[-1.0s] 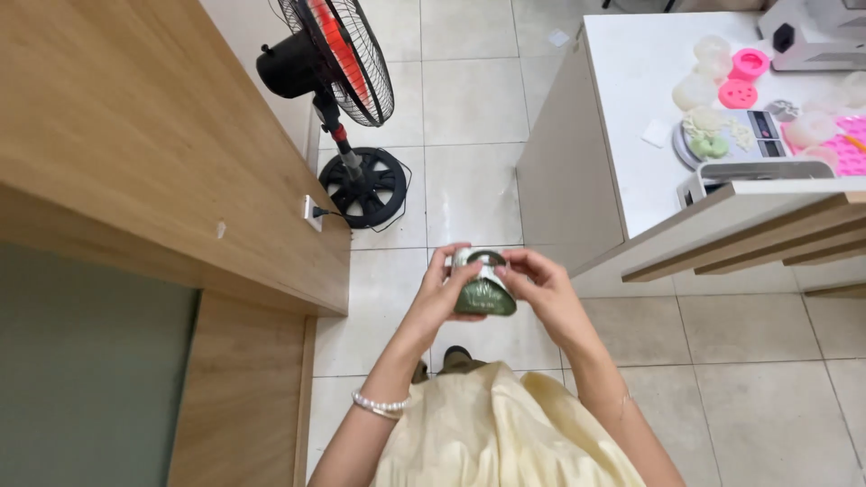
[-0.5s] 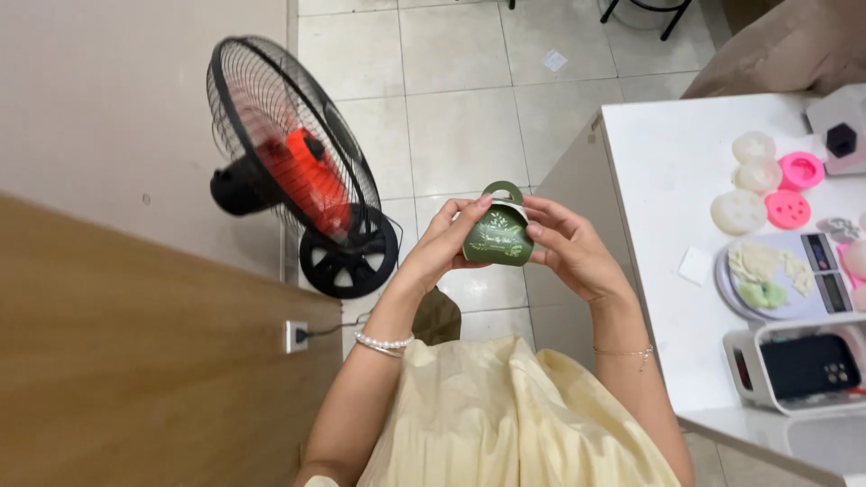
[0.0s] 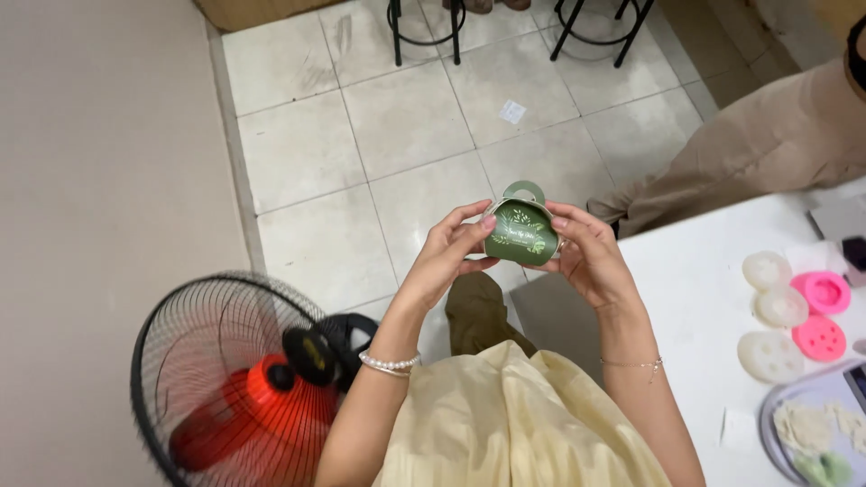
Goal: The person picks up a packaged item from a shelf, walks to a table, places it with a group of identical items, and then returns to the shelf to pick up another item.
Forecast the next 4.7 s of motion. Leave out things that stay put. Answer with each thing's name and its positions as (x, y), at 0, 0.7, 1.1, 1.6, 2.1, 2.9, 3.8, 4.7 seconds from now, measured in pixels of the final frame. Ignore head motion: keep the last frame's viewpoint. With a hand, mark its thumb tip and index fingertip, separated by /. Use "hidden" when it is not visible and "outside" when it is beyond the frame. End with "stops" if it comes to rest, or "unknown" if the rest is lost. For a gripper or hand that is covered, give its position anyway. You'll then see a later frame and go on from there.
green and white gift box: (521, 227) outside outside outside outside outside outside hidden
left hand: (488, 220)/(493, 205) outside outside outside outside outside outside outside
right hand: (557, 218)/(539, 206) outside outside outside outside outside outside outside

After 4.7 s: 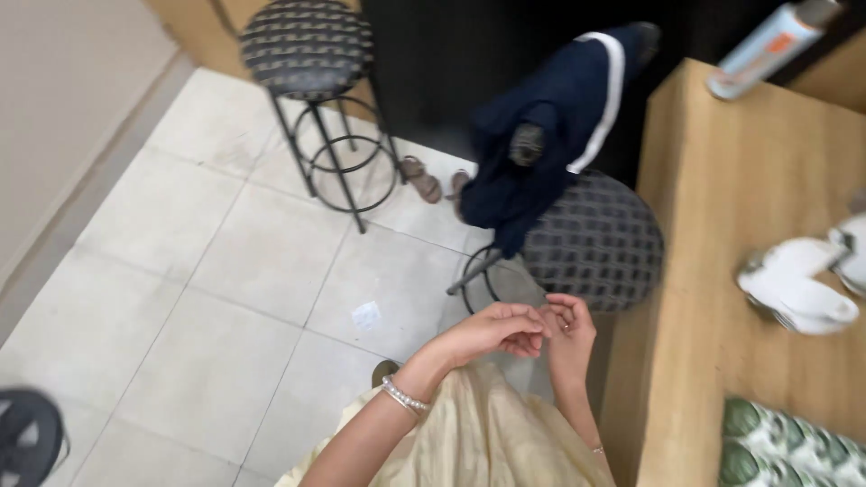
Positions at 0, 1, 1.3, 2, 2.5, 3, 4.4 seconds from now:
left hand: (537, 322)/(539, 334) (56, 398)/(69, 387) outside outside outside outside unknown
right hand: (545, 313)/(551, 299) (90, 286)/(82, 292) outside outside outside outside unknown

